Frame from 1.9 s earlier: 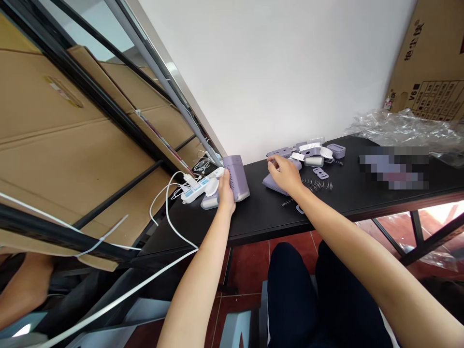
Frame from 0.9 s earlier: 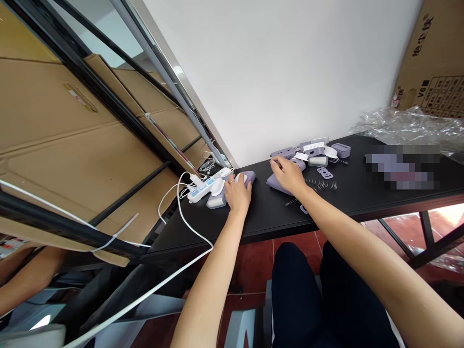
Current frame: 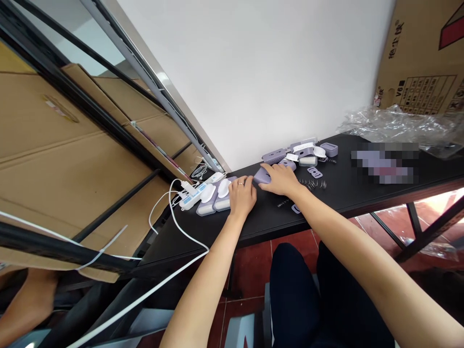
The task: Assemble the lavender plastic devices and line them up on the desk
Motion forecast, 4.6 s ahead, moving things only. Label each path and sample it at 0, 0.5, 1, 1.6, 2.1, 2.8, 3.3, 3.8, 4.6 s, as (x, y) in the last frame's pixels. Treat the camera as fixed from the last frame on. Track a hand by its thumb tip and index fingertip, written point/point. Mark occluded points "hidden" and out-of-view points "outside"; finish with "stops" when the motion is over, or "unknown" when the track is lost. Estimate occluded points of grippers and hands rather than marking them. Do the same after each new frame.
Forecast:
lavender slotted housing: (266, 178) (259, 174) (246, 177) (240, 172) (239, 173) (239, 172) (249, 169) (256, 173) (259, 178)
white roller: hidden hidden (275, 171) (273, 172) (268, 180) (264, 178) (271, 158) (273, 158) (275, 157)
left hand: (251, 185)/(251, 176) (262, 188)/(253, 173) (249, 178)/(245, 175) (242, 170)/(240, 168) (242, 170)/(237, 168) (242, 169)/(237, 168) (253, 173)/(244, 164) (261, 180)/(254, 166) (260, 174)/(255, 167)
right hand: (261, 184)/(263, 164) (255, 175)/(262, 150) (275, 166)/(274, 166) (277, 179)/(275, 170) (273, 173)/(271, 163) (266, 181)/(268, 175) (270, 163)/(272, 155) unknown

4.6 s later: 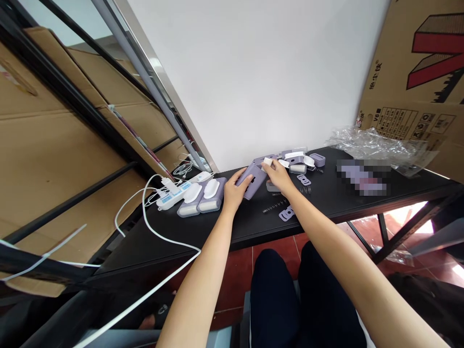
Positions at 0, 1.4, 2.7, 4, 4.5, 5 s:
white roller: (268, 162) (265, 170) (264, 170) (244, 165) (252, 165) (259, 168)
clear plastic cap: (272, 187) (272, 187) (272, 187) (269, 186) (267, 169) (261, 164)
left hand: (253, 177)/(248, 170) (252, 177)/(253, 175) (253, 179)/(252, 175) (236, 173)/(234, 174) (241, 173)/(239, 172) (248, 175)/(247, 173)
right hand: (263, 163)/(263, 166) (262, 165)/(262, 168) (262, 170)/(261, 171) (264, 190)/(262, 180) (269, 161)/(273, 160) (265, 162)/(274, 170)

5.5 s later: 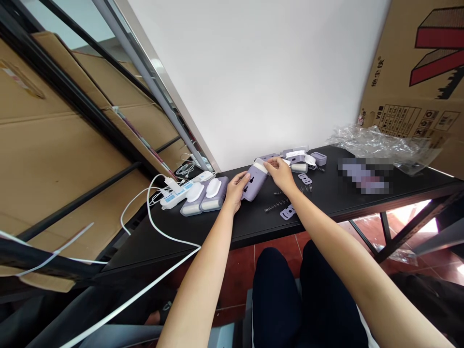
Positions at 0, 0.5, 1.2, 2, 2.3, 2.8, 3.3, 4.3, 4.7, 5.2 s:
lavender slotted housing: (253, 183) (254, 184) (253, 184) (249, 181) (247, 181) (247, 181) (247, 181) (245, 177) stops
clear plastic cap: (261, 163) (261, 166) (259, 167) (246, 165) (243, 166) (243, 165) (244, 166) (239, 165) stops
white oval brush attachment: (285, 163) (285, 163) (285, 163) (283, 162) (283, 162) (282, 165) (282, 165) (255, 173) (256, 174) (251, 178)
right hand: (265, 163)/(267, 164) (264, 164)/(265, 166) (262, 168)/(261, 168) (271, 168)/(269, 164) (282, 165)/(288, 162) (283, 170)/(288, 164) (282, 168)/(286, 165) (257, 181)/(258, 174) (254, 183)/(255, 165) (253, 188)/(250, 168)

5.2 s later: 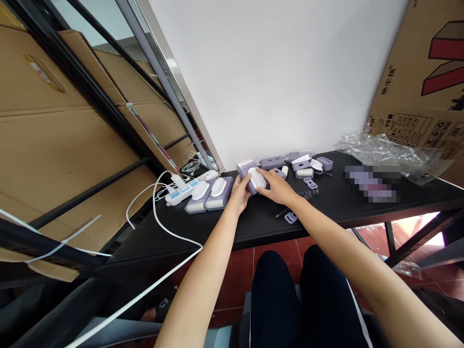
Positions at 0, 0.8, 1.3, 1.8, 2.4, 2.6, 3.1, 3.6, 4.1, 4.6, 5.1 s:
clear plastic cap: (246, 163) (250, 165) (251, 164) (253, 165) (254, 165) (255, 165) (254, 165) hidden hidden hidden hidden
white oval brush attachment: (257, 179) (254, 182) (254, 182) (255, 182) (255, 181) (256, 181) (255, 179) (251, 176) (247, 175) (251, 175) (252, 178)
small lavender block: (278, 172) (278, 172) (278, 172) (278, 172) (278, 172) (278, 172) (278, 172) (272, 175) stops
metal coil springs: (304, 194) (304, 194) (304, 194) (304, 194) (304, 194) (304, 194) (304, 194) (304, 194) (304, 194) (304, 194) (293, 196)
left hand: (251, 173)/(250, 172) (248, 171)/(251, 173) (248, 171)/(254, 173) (250, 171)/(255, 173) (247, 170)/(258, 174) (249, 171)/(257, 172) (249, 172)/(258, 174) (245, 173)/(255, 174) (242, 175)/(252, 175) (246, 176)/(246, 180) (242, 180)/(245, 176)
right hand: (258, 189)/(256, 169) (256, 194)/(251, 170) (256, 194)/(251, 169) (256, 194)/(251, 169) (257, 192)/(253, 170) (257, 193)/(253, 170) (256, 190)/(254, 169) (265, 179)/(264, 171) (274, 178)/(272, 176) (289, 169)/(290, 173) (288, 195)/(289, 193)

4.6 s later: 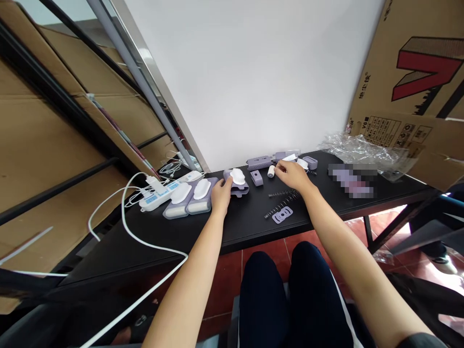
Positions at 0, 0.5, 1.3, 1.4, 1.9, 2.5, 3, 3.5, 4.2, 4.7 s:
metal coil springs: (283, 196) (279, 196) (298, 160) (301, 155) (278, 179) (276, 186) (275, 187) (271, 186) (270, 178) (269, 178)
left hand: (232, 176)/(232, 181) (228, 180)/(231, 177) (234, 180)/(236, 177) (243, 181)/(245, 178) (267, 190)/(268, 177) (264, 189)/(267, 184) (264, 188)/(268, 183) (260, 186)/(265, 179) (257, 184)/(258, 177) (264, 187)/(261, 179)
right hand: (276, 169)/(277, 173) (275, 195)/(277, 193) unknown

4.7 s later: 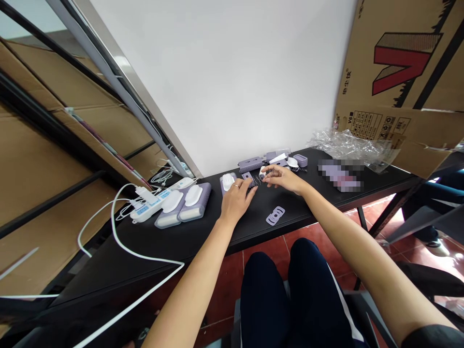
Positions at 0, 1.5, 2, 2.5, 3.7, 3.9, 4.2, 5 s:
metal coil springs: (259, 179) (259, 179) (272, 175) (267, 181) (273, 170) (273, 170) (273, 173) (275, 178)
flat lavender plate: (276, 216) (276, 216) (276, 216) (276, 216) (259, 194) (259, 193) (260, 193) (251, 186)
left hand: (255, 188)/(252, 180) (256, 189)/(254, 182) (257, 191)/(255, 183) (259, 191)/(263, 182) (261, 198)/(265, 187) (258, 197)/(262, 185) (258, 196)/(263, 185) (251, 185)/(250, 184)
right hand: (265, 181)/(262, 172) (266, 181)/(262, 172) (273, 177)/(271, 171) (263, 185)/(262, 179) (267, 174)/(269, 170) (266, 174)/(268, 170) (266, 175)/(268, 173) (262, 184)/(264, 178)

